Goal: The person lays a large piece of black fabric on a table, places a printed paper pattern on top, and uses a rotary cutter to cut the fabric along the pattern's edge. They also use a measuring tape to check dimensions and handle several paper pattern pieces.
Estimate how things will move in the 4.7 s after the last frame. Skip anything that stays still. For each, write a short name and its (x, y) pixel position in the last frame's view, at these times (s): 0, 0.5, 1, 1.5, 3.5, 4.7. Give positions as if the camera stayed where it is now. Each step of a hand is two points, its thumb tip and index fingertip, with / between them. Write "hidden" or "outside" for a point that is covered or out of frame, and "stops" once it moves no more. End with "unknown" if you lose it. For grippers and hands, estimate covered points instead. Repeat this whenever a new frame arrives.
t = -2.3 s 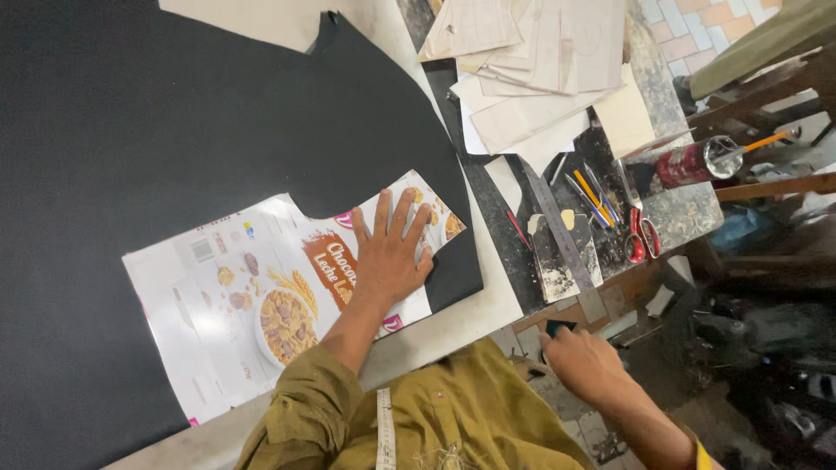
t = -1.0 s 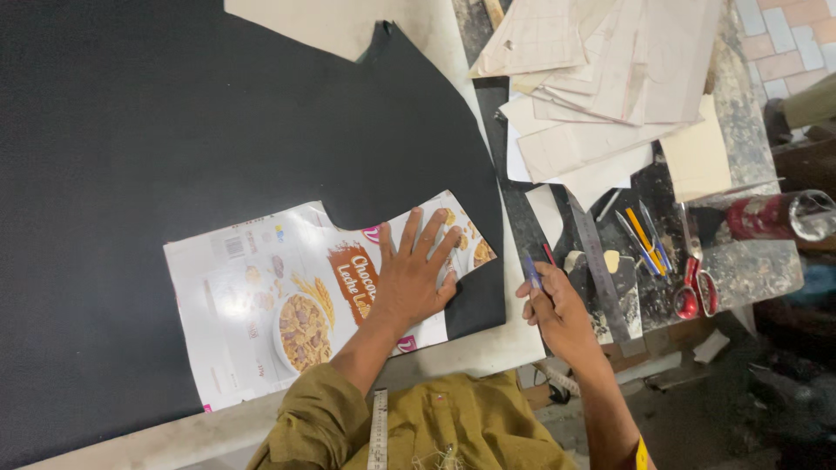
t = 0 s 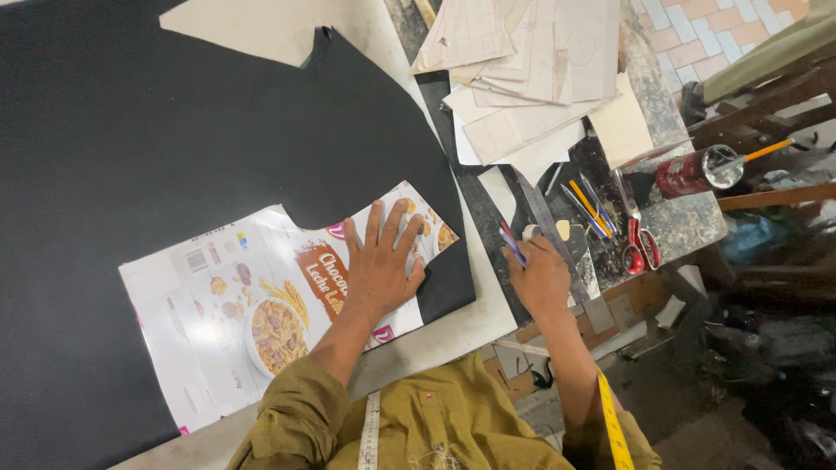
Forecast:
blue utility knife: (513, 248) (506, 229) (486, 232) (511, 238) (577, 270) (435, 197)
left hand: (418, 263)/(416, 217) (418, 261)/(418, 215) (417, 260)/(418, 217) (415, 260)/(415, 218) (516, 281)/(527, 242) (423, 262)/(420, 215)
right hand: (509, 255)/(515, 249) (500, 252)/(510, 246) (498, 250)/(505, 246) (509, 248)/(507, 241) (574, 303)/(569, 286) (447, 226)/(442, 187)

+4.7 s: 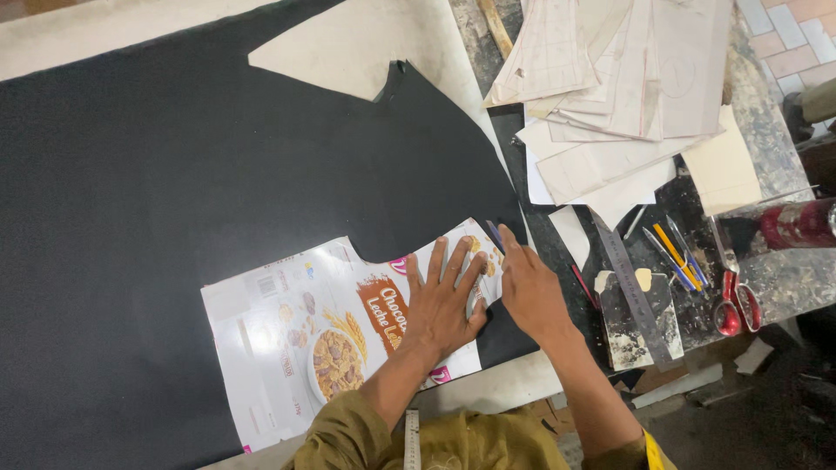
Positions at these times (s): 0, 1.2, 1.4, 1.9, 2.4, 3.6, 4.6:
blue utility knife: (496, 238) hidden hidden (539, 294) (501, 235) (359, 249) (400, 273)
left hand: (479, 304)/(479, 254) (479, 302)/(479, 253) (479, 302)/(478, 253) (480, 304)/(478, 254) (433, 306)/(447, 284) (365, 328)/(331, 240) (366, 324)/(331, 238)
right hand: (507, 268)/(504, 228) (533, 308)/(520, 260) (536, 314)/(524, 267) (563, 342)/(550, 293) (493, 257)/(502, 224) (365, 251)/(364, 238) (403, 278)/(406, 260)

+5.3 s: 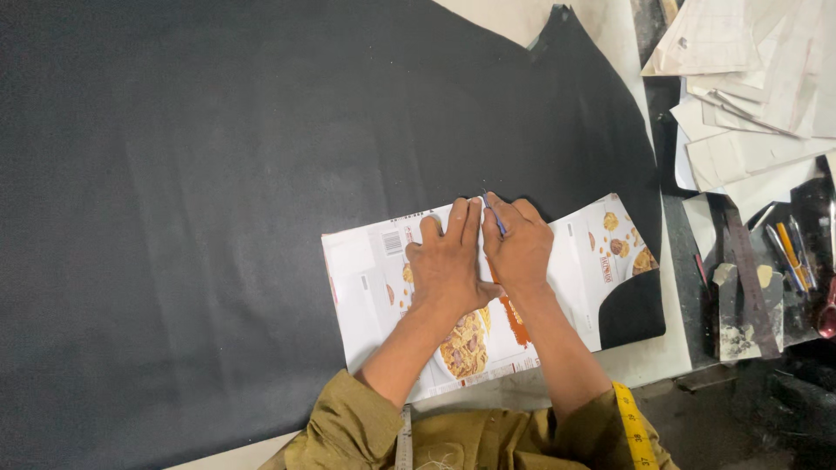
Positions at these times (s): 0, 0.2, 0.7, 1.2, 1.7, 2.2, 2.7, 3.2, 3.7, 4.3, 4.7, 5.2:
blue utility knife: (498, 219) (495, 221) (503, 235) (524, 238) (547, 240) stops
yellow and white measuring tape: (405, 439) (405, 439) (405, 439) (405, 439) (405, 439) (588, 291) (577, 272) (513, 328) (503, 287) (503, 312) (495, 307) (494, 307)
left hand: (496, 296)/(469, 202) (497, 297)/(470, 201) (495, 296)/(470, 199) (499, 296)/(477, 198) (497, 294)/(470, 209) (496, 288)/(471, 233) (491, 289)/(472, 240) (479, 287)/(475, 240) (473, 287)/(481, 216) (477, 282)/(488, 217) (476, 280)/(490, 215) (509, 293)/(491, 219)
right hand: (490, 211)/(490, 194) (490, 212)/(488, 194) (499, 228)/(492, 212) (514, 238)/(501, 222) (573, 437)/(531, 421) (609, 281)/(582, 277) (571, 253)/(569, 227) (506, 311)/(506, 293) (494, 265)/(495, 250) (516, 400)/(517, 385) (509, 395)/(503, 388) (508, 394)/(513, 398)

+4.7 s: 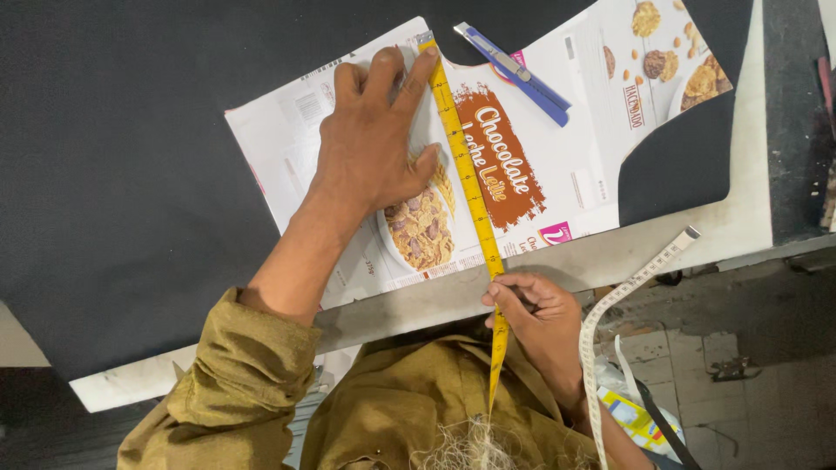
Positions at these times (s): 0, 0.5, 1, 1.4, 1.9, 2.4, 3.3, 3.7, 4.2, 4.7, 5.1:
yellow and white measuring tape: (473, 189) (471, 189) (471, 190) (472, 190) (470, 187) (469, 186) (466, 178) (466, 179) (466, 188) (505, 296) (514, 300)
left hand: (431, 156)/(427, 53) (478, 167)/(427, 57) (466, 151)/(423, 61) (465, 149)/(424, 61) (466, 145)/(431, 58) (467, 143)/(438, 60) (461, 136)/(426, 62) (461, 131)/(424, 57) (460, 132)/(419, 53) (438, 123)/(411, 69) (433, 132)/(411, 77)
right hand: (495, 293)/(492, 285) (496, 291)/(503, 296) (503, 290)/(508, 293) (501, 288)/(506, 292) (501, 287)/(503, 291) (500, 286)/(502, 290) (500, 279)/(500, 281) (498, 278)/(498, 282) (495, 287)/(495, 288) (566, 357)/(567, 318) (553, 238)/(547, 224)

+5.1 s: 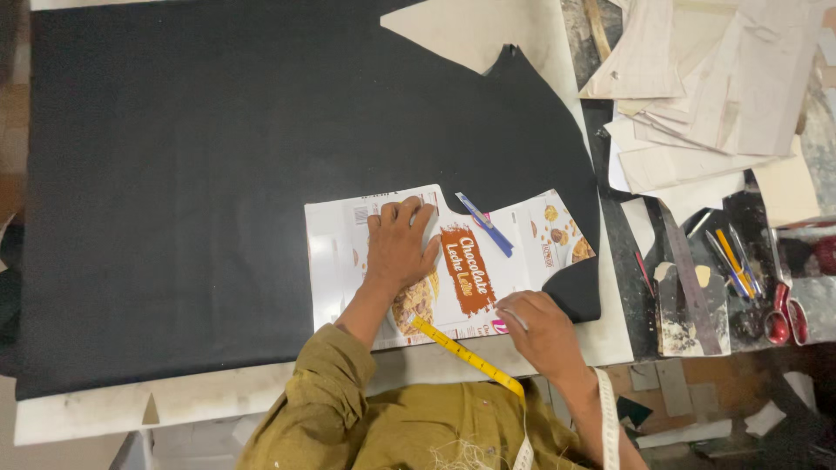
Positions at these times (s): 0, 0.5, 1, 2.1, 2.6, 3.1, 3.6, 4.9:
yellow and white measuring tape: (473, 359) (443, 339) (445, 379) (479, 367) (518, 362) (465, 270) (453, 290) (447, 279)
left hand: (435, 242)/(429, 209) (437, 242)/(431, 210) (436, 240)/(430, 208) (436, 239)/(429, 207) (432, 237)/(430, 209) (426, 229)/(422, 209) (443, 259)/(442, 214) (444, 257)/(441, 208)
right hand: (502, 317)/(499, 307) (465, 342)/(452, 339) (466, 355)/(430, 337) (503, 380)/(521, 367) (531, 369)/(515, 357) (466, 273)/(459, 270) (456, 295)/(451, 292) (459, 367)/(451, 362)

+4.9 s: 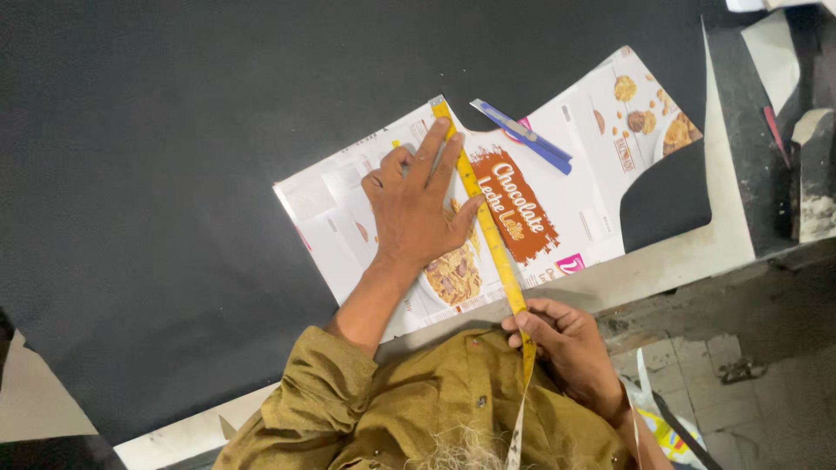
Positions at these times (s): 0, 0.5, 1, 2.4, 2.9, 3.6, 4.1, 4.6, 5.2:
blue utility knife: (522, 136) (522, 136) (522, 136) (522, 136) (522, 136) (522, 136) (517, 130) (641, 102) (591, 141)
yellow and white measuring tape: (487, 226) (485, 220) (482, 214) (483, 214) (481, 216) (559, 353) (574, 374) stops
left hand: (476, 202)/(455, 139) (475, 196)/(456, 135) (473, 198)/(456, 134) (472, 196)/(454, 133) (472, 200)/(455, 134) (466, 190)/(442, 127) stops
right hand: (525, 321)/(513, 313) (511, 307)/(503, 322) (508, 300)/(504, 323) (505, 301)/(501, 320) (504, 301)/(501, 316) (610, 362)/(612, 350) (530, 149)/(533, 115) (631, 128)/(655, 90) outside

